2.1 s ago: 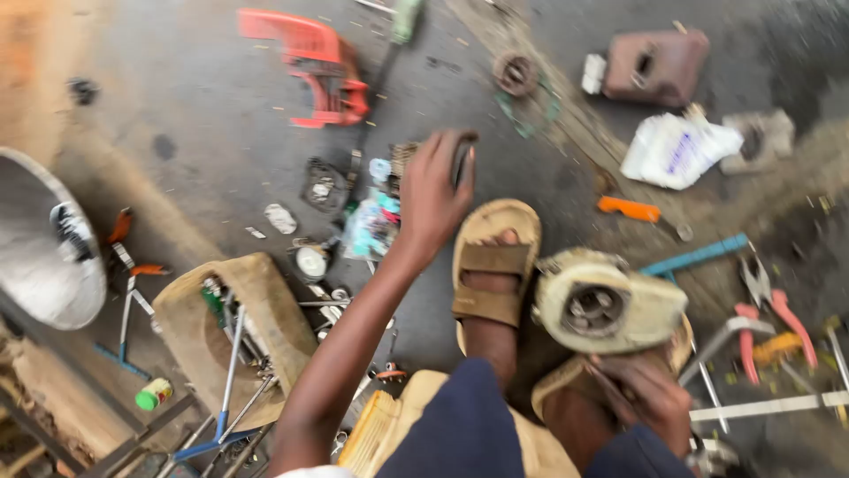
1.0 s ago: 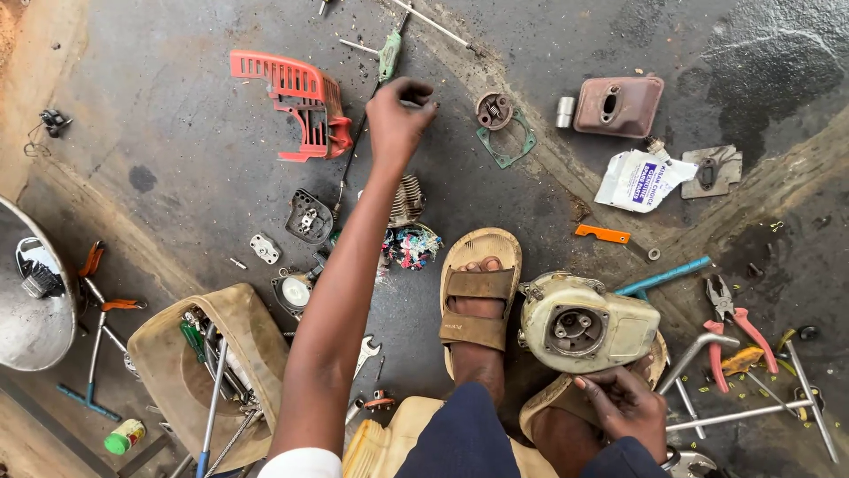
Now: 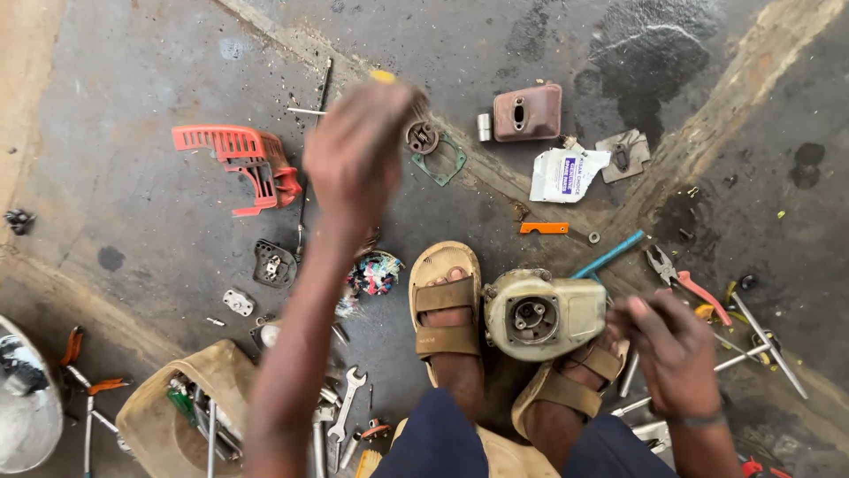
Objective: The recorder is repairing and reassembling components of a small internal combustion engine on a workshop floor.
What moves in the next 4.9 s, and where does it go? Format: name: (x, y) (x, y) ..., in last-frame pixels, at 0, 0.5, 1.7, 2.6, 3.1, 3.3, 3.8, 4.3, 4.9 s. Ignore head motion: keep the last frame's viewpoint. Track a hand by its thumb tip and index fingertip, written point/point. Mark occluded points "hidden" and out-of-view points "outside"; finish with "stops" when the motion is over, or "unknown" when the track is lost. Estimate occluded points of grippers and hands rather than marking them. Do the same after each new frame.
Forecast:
cream engine crankcase housing: (545, 315) (545, 315) (545, 315) (545, 313) (546, 277) (541, 266) (528, 263) (534, 256) (539, 258)
yellow and black T-handle driver: (382, 80) (620, 275) (553, 423) (565, 336) (663, 309) (655, 300) (623, 325) (643, 305) (691, 264)
left hand: (399, 111)/(408, 93) (518, 296)/(523, 278) (482, 349)/(485, 343) (516, 358)/(528, 264) (498, 304)/(554, 223) (533, 324)/(532, 199) (538, 293)/(497, 228) (554, 289)/(512, 224) (556, 285)/(513, 223)
right hand: (636, 305)/(623, 307) (642, 276)/(631, 264) (541, 421)/(524, 392) (536, 343)/(523, 334) (606, 297)/(624, 277) (601, 290)/(609, 282) (624, 319)/(613, 245) (736, 392)/(720, 264) (790, 329)/(796, 335)

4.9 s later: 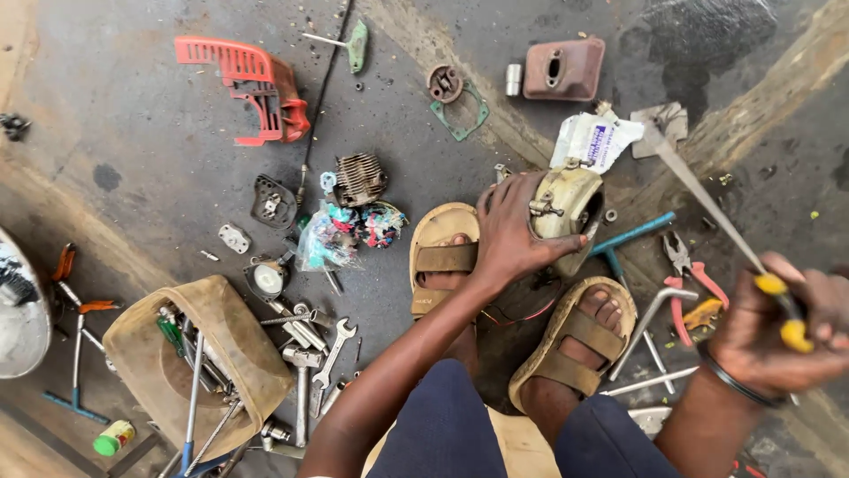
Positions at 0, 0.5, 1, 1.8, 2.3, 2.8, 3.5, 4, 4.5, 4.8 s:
cream engine crankcase housing: (566, 215) (568, 209) (564, 208) (563, 208) (559, 209) (578, 201) (578, 211) stops
yellow and black T-handle driver: (734, 236) (685, 286) (681, 275) (700, 239) (693, 249) (724, 258) (710, 289) (693, 281) (701, 268) (686, 256)
left hand: (582, 245)/(545, 175) (584, 246)/(548, 172) (581, 243)/(542, 170) (578, 244)/(540, 170) (577, 244)/(541, 173) (586, 243)/(553, 166) (575, 255)/(556, 185) (571, 248)/(549, 184) (586, 238)/(562, 177) (586, 234)/(559, 185)
right hand: (826, 311)/(832, 318) outside/(833, 316) (835, 282)/(818, 303) outside/(826, 302) outside (803, 256)/(770, 236) (821, 291)/(755, 288) (783, 287)/(732, 272) (791, 281)/(770, 259) (819, 297)/(780, 261)

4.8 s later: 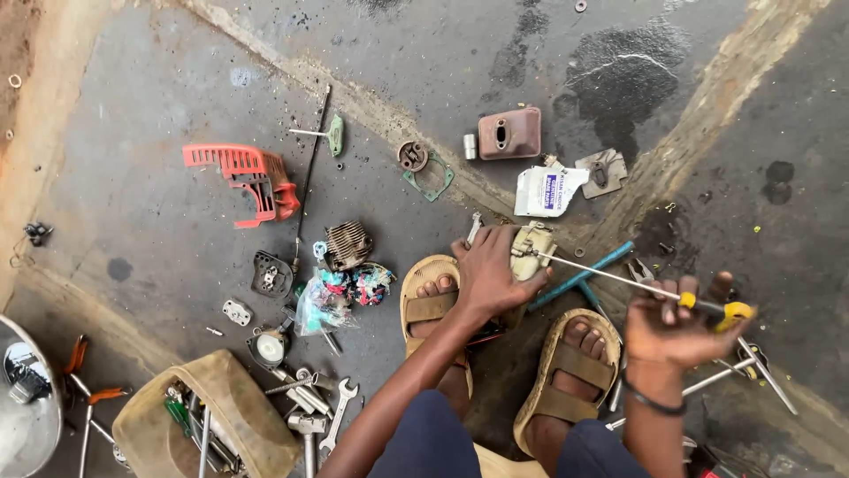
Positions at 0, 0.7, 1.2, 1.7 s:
yellow and black T-handle driver: (646, 287) (658, 289) (651, 308) (660, 293)
right hand: (769, 313)/(724, 282) (775, 338)/(729, 290) (769, 335)/(736, 281) (713, 316)/(774, 293)

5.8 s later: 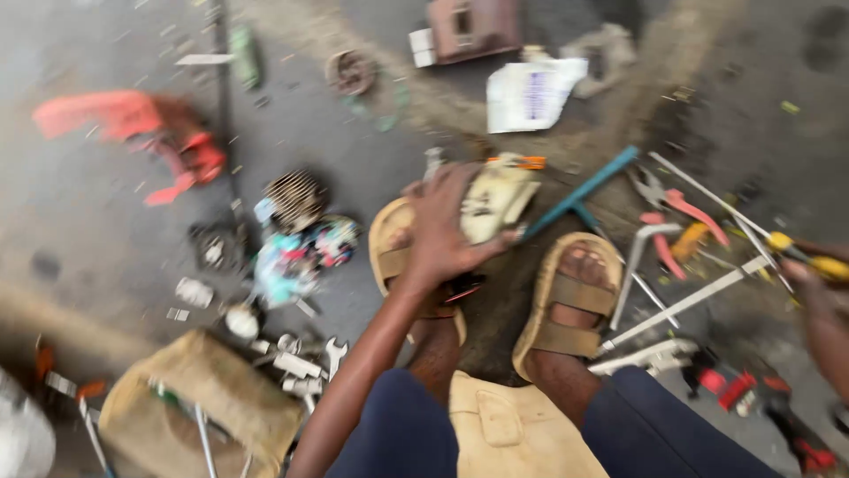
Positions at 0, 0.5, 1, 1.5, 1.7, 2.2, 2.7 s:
yellow and black T-handle driver: (746, 220) (689, 187) stops
blue T-handle socket wrench: (589, 222) (607, 195) (751, 204) (711, 190) (695, 188) (690, 202) (685, 214)
left hand: (516, 240)/(486, 168) (500, 230)/(466, 165) (499, 230)/(467, 164) (499, 235)/(469, 166) stops
right hand: (790, 268)/(788, 268) (586, 216)/(606, 195) (676, 204)/(696, 192) outside outside/(846, 253) unknown

